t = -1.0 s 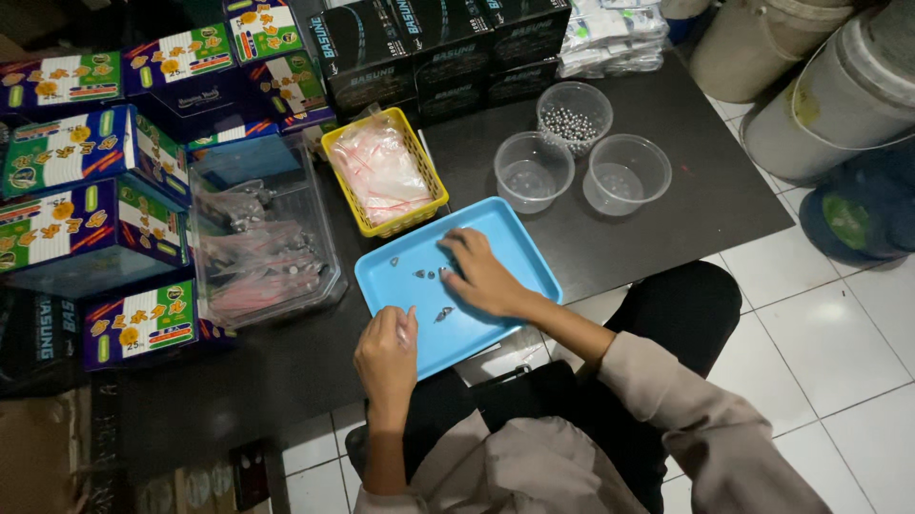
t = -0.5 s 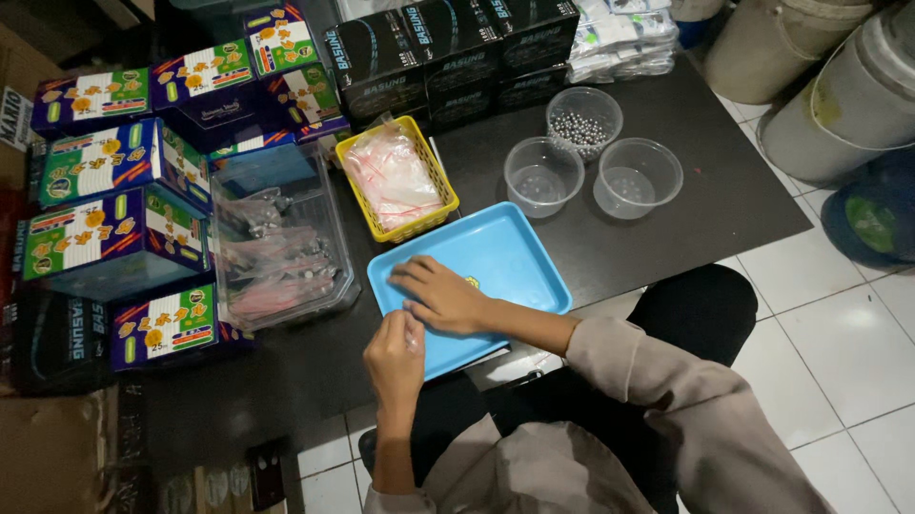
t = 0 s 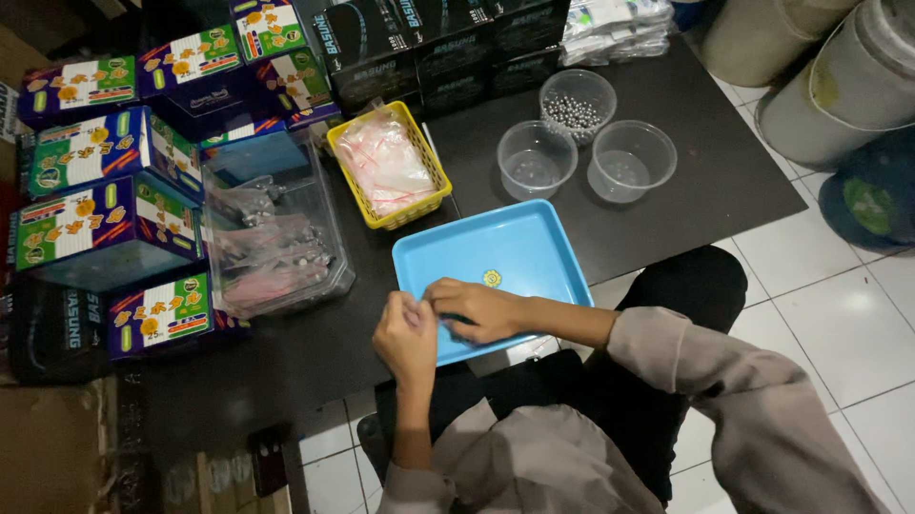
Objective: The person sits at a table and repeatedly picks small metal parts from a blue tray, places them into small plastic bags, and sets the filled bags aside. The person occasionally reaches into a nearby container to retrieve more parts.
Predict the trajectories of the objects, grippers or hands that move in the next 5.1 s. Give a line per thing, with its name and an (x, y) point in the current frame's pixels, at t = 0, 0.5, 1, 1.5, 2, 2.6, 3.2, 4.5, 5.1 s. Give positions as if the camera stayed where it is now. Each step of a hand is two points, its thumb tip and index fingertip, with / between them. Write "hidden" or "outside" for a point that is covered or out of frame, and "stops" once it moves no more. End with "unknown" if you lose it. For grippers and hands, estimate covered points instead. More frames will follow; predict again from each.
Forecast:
small clear plastic bag: (413, 314) (411, 305) (451, 266) (450, 274) (452, 265) (460, 289) (450, 273) (455, 283) (448, 266)
small metal parts: (450, 317) (464, 329) (464, 329) (464, 329) (478, 299) (461, 282) (450, 275) (454, 284) (447, 267)
left hand: (412, 308)/(412, 311) (428, 290)/(418, 304) (484, 271)/(468, 270) (484, 280)/(466, 282) (483, 273)/(473, 270) (474, 301)/(486, 292) (480, 281)/(466, 281) (479, 299)/(476, 288) (480, 272)/(463, 273)
right hand: (441, 322)/(445, 323) (501, 329)/(464, 291) (481, 319)/(475, 307) (481, 319)/(479, 308) (476, 309)/(475, 299) (464, 289)/(458, 283) (486, 277)/(483, 273) (454, 287)/(450, 280) (472, 313)/(472, 307)

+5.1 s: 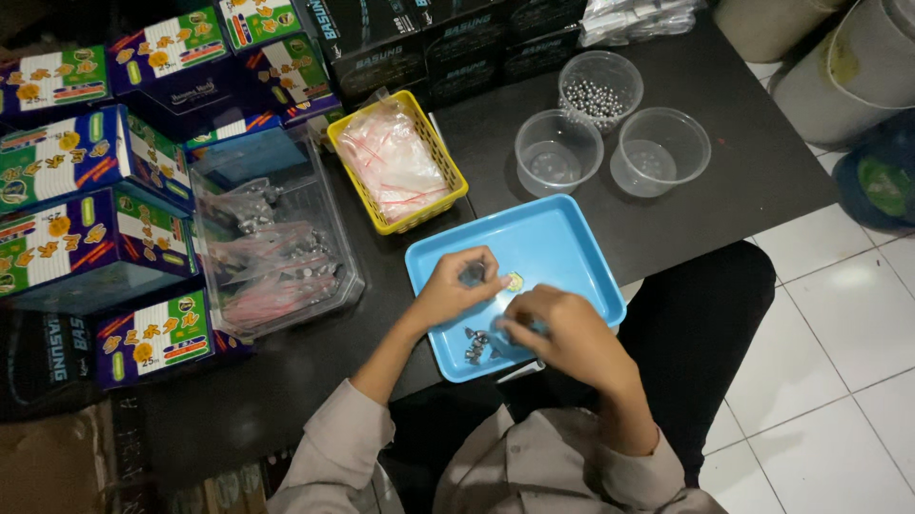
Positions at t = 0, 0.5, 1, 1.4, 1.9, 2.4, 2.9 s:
left hand: (508, 278)/(490, 280) (503, 273)/(485, 275) (505, 272)/(486, 274) (505, 272)/(485, 275) (486, 297)/(502, 283) (497, 298)/(502, 287) (504, 272)/(486, 274)
right hand: (507, 328)/(506, 321) (449, 331)/(450, 324) (474, 340)/(459, 334) (470, 340)/(464, 331) (485, 294)/(480, 290) (477, 292)/(468, 283) (515, 330)/(508, 313)

